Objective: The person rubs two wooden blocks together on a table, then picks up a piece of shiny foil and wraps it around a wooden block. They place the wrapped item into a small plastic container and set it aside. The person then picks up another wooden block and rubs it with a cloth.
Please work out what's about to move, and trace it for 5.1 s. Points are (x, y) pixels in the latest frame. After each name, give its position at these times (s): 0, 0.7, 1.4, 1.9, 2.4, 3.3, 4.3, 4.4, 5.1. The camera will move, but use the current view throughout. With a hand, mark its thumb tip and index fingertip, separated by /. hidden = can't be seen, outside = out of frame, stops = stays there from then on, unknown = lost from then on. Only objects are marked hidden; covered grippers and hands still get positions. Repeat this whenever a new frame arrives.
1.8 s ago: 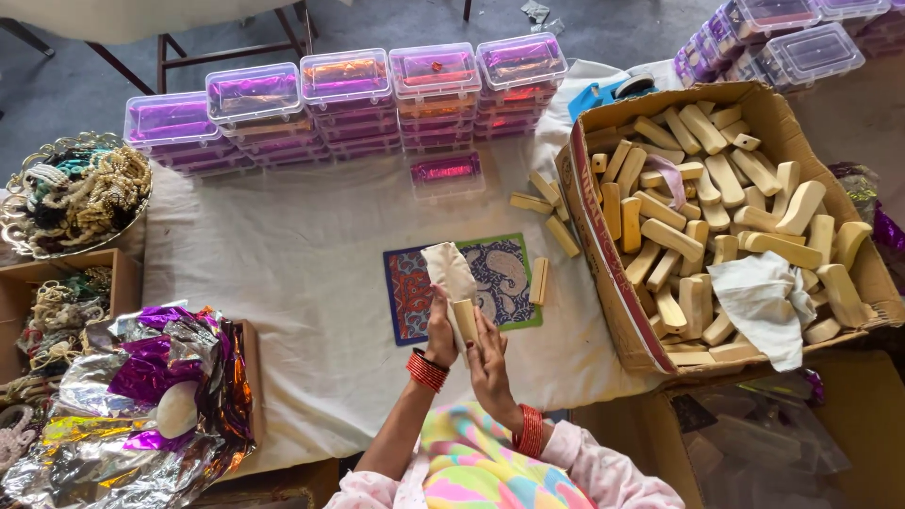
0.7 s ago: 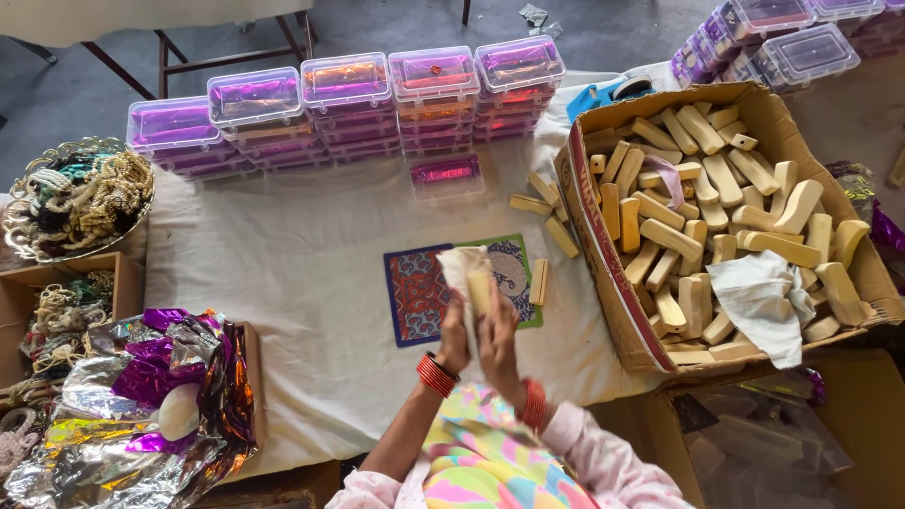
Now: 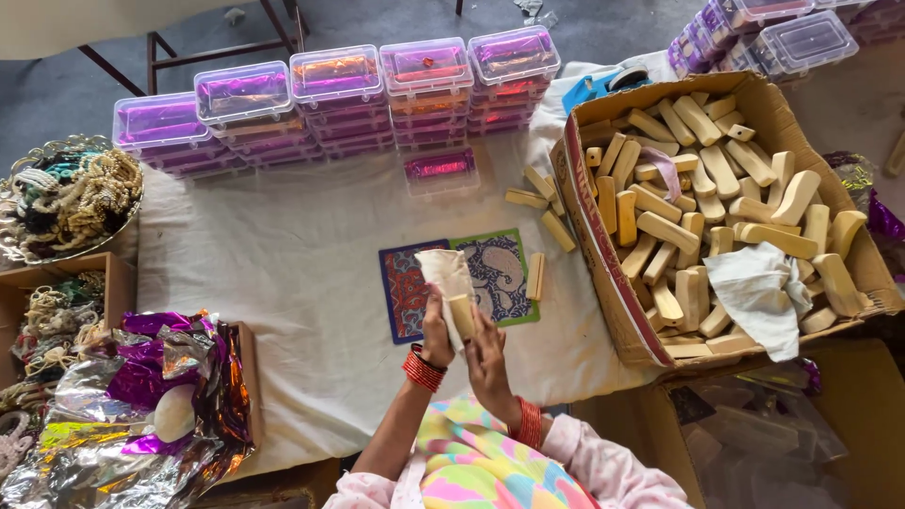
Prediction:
pale wooden block: (462, 317) (461, 305) (472, 280) (456, 305) (455, 310) (486, 266) (458, 326) (457, 314) (477, 289)
off-white rubbing cloth: (445, 279) (448, 269) (458, 281) (442, 268) (442, 271) (473, 301) (447, 278) (447, 277) (457, 292)
left hand: (427, 288)/(455, 278) (435, 283)/(465, 279) (450, 294)/(475, 281) (424, 280)/(461, 278) (421, 282)/(458, 277) (466, 308)/(488, 293) (422, 280)/(457, 277) (427, 286)/(457, 282) (448, 298)/(475, 286)
right hand: (471, 336)/(479, 305) (471, 326)/(472, 295) (477, 306)/(477, 272) (463, 334)/(466, 298) (466, 336)/(470, 301) (490, 283)/(498, 251) (467, 346)/(470, 311) (464, 343)/(470, 305) (485, 305)/(496, 274)

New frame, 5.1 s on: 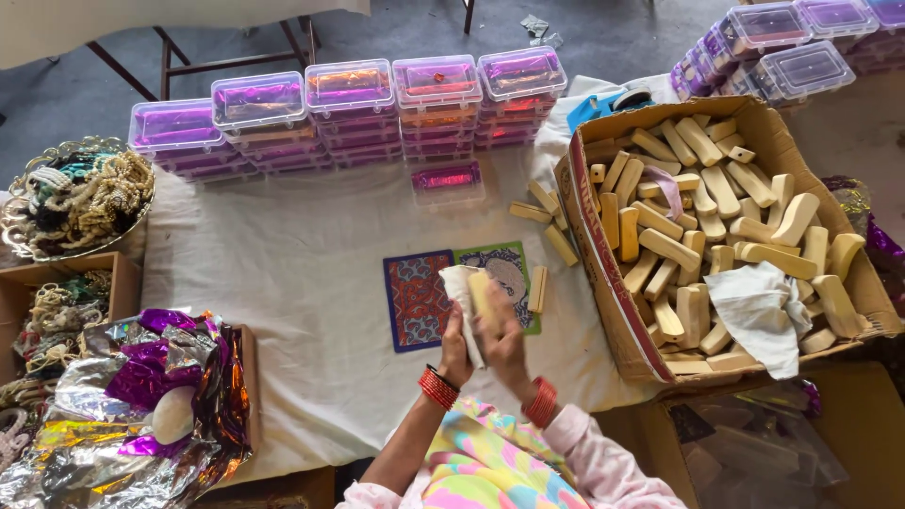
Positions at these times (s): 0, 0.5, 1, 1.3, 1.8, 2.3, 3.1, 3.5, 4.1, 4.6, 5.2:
pale wooden block: (481, 296) (494, 267) (485, 273) (472, 302) (483, 276) (469, 231) (442, 256) (458, 209) (429, 233) (448, 210) (490, 224)
off-white rubbing cloth: (461, 298) (485, 315) (470, 304) (454, 285) (469, 301) (466, 285) (421, 219) (444, 223) (418, 216) (433, 219) (468, 220)
left hand: (452, 303)/(479, 293) (482, 322)/(502, 311) (464, 312)/(490, 305) (443, 296)/(473, 294) (463, 306)/(485, 297) (459, 285)/(479, 274) (404, 226)/(438, 222) (435, 231)/(460, 225) (406, 226)/(447, 237) (423, 225)/(455, 225) (460, 228)/(490, 230)
right hand: (488, 312)/(501, 281) (498, 292)/(503, 257) (485, 299)/(493, 261) (478, 329)/(483, 295) (484, 296)/(494, 263) (470, 250)/(479, 215) (445, 280)/(448, 243) (464, 232)/(469, 195) (431, 263)/(436, 227) (446, 230)/(452, 206) (492, 255)/(496, 220)

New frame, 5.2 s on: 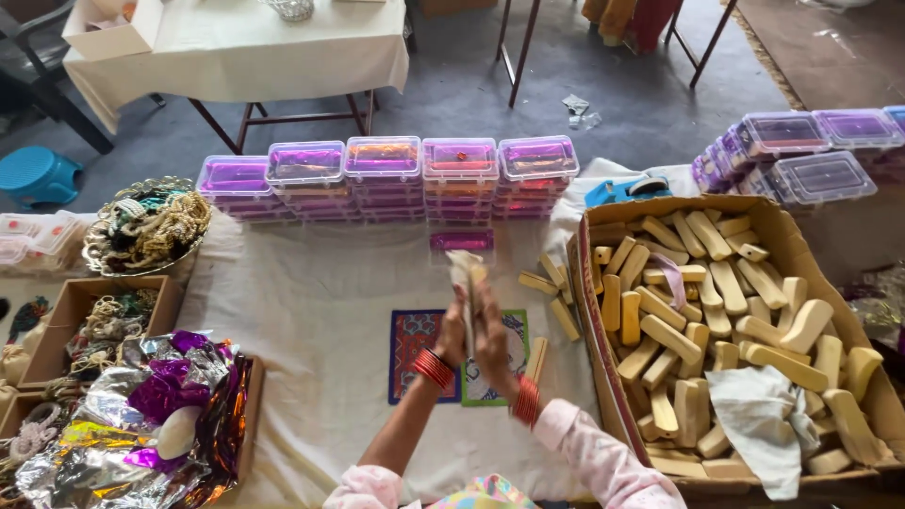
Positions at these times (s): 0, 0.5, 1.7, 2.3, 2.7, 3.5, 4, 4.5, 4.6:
pale wooden block: (478, 287) (464, 273) (472, 286) (466, 306) (480, 272) (486, 326) (490, 312) stops
off-white rubbing cloth: (462, 280) (449, 283) (458, 291) (458, 275) (461, 301) (466, 373) (473, 381) (536, 387) (536, 387)
purple and silver foil sheet: (165, 386) (165, 386) (165, 386) (165, 386) (165, 386) (165, 386) (165, 386) (165, 386) (146, 381)
left hand: (453, 287)/(484, 291) (432, 284)/(461, 283) (439, 296)/(468, 292) (434, 283)/(468, 290) (443, 301)/(468, 298) (451, 363)/(461, 366) (453, 384)/(457, 373) (196, 398)/(190, 385) (160, 412)/(154, 397)
right hand: (478, 316)/(483, 284) (457, 297)/(464, 264) (461, 312)/(475, 278) (455, 328)/(472, 292) (468, 293)/(485, 259) (482, 327)/(485, 307) (467, 379)/(461, 364) (486, 340)/(481, 331) (421, 353)/(403, 340)

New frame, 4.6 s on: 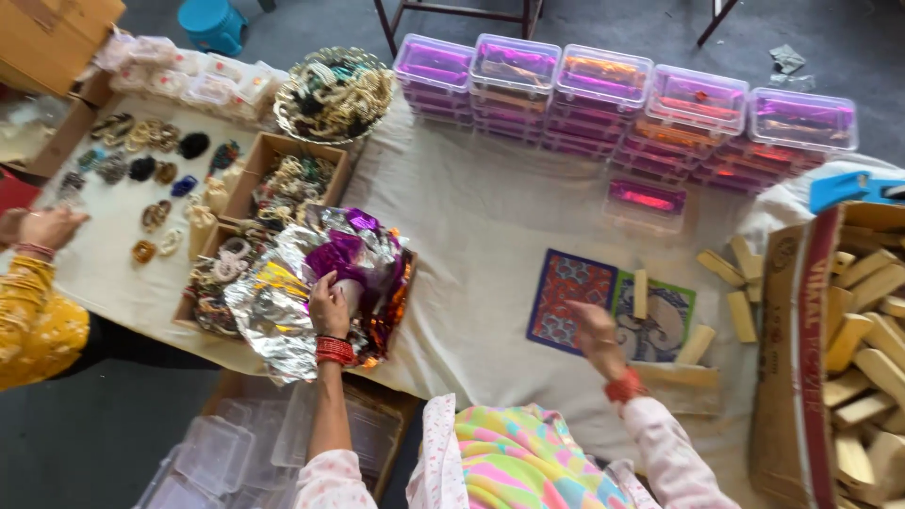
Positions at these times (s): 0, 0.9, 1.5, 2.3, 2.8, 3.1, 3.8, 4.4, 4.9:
off-white rubbing cloth: (679, 389) (679, 389) (679, 389) (679, 389) (679, 389) (679, 389) (679, 389) (688, 391) (728, 404)
purple and silver foil sheet: (339, 257) (350, 257) (350, 255) (345, 246) (350, 203) (476, 249) (576, 334) (561, 316) (594, 351)
left hand: (339, 286)/(337, 272) (326, 257)/(324, 247) (318, 247)/(323, 238) (321, 224)/(319, 213) (390, 247)/(394, 226) (505, 304)/(513, 291) (593, 391)/(602, 388) (617, 328)/(619, 326) (647, 336)/(646, 319)
right hand: (584, 321)/(571, 301) (338, 317)/(317, 296) (342, 313)/(314, 301) (332, 322)/(319, 315) (357, 339)/(337, 327) (506, 343)/(502, 328) (609, 359)/(615, 343) (664, 400)/(657, 385) (660, 373)/(689, 341)

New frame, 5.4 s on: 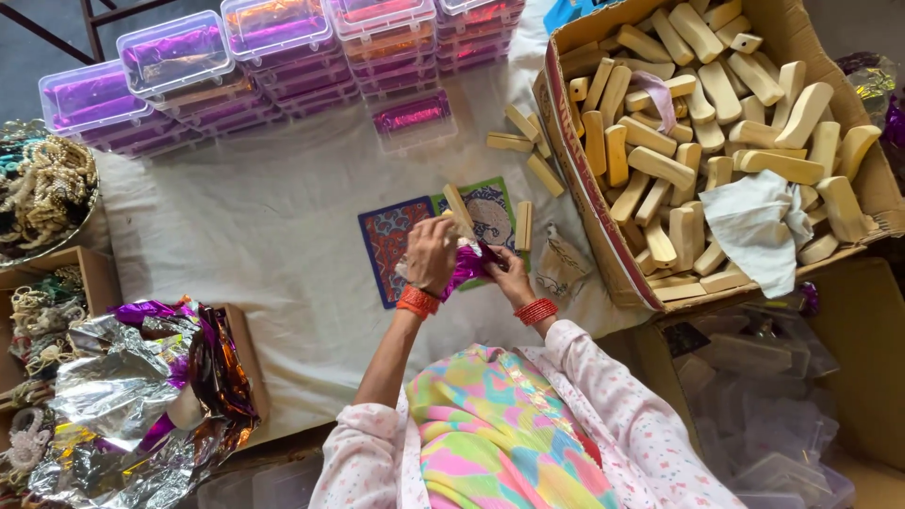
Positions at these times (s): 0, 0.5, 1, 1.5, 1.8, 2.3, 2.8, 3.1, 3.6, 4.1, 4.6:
pale wooden block: (458, 206) (458, 206) (458, 206) (458, 206) (458, 206) (460, 208) (467, 207) (487, 192) (494, 194) stops
purple and silver foil sheet: (461, 264) (461, 259) (452, 258) (445, 266) (448, 283) (451, 281) (441, 270) (443, 268) (447, 267) stops
left hand: (460, 238)/(453, 220) (424, 258)/(428, 252) (444, 272)/(442, 251) (459, 287)/(455, 241) (467, 311)/(468, 253) (468, 307)/(468, 250) (470, 289)/(456, 240) (471, 287)/(462, 237) (457, 257)/(471, 229) (449, 247)/(461, 224) (439, 244)/(461, 224)
right hand: (484, 263)/(482, 247) (488, 269)/(496, 242) (481, 283)/(480, 272) (482, 296)/(471, 286) (512, 287)/(494, 289) (462, 215)/(464, 207) (444, 248)/(435, 223) (473, 227)/(475, 197) (477, 322)/(463, 298) (437, 292)/(436, 279) (478, 330)/(460, 316)

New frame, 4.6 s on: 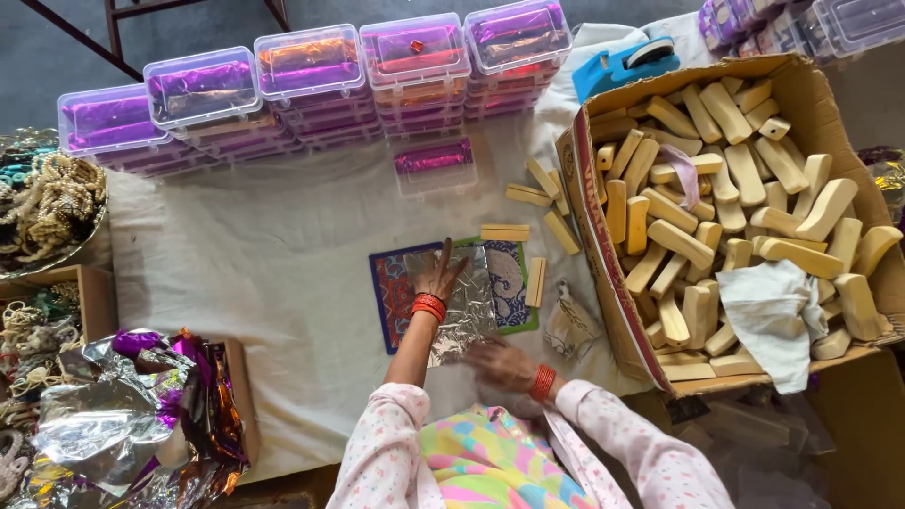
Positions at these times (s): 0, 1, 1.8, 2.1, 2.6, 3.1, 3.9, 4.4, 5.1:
pale wooden block: (505, 232) (469, 231) (439, 268) (442, 273) (443, 279) stops
pale wooden block: (536, 281) (536, 281) (536, 281) (536, 281) (528, 270) (438, 274) stops
left hand: (443, 274)/(467, 256) (466, 313)/(471, 275) (464, 322)/(471, 298) (467, 332)/(474, 303) (460, 329)/(477, 305) (469, 339)/(477, 308) (423, 289)/(421, 260) (432, 290)/(431, 268) (416, 271)/(411, 247)
right hand: (477, 369)/(460, 353) (470, 248)/(475, 222) (455, 268)/(450, 264) (452, 277)/(451, 263) (525, 281)/(540, 252) (454, 277)/(443, 259) (466, 285)/(456, 259) (473, 280)/(464, 261) (470, 290)/(459, 258)

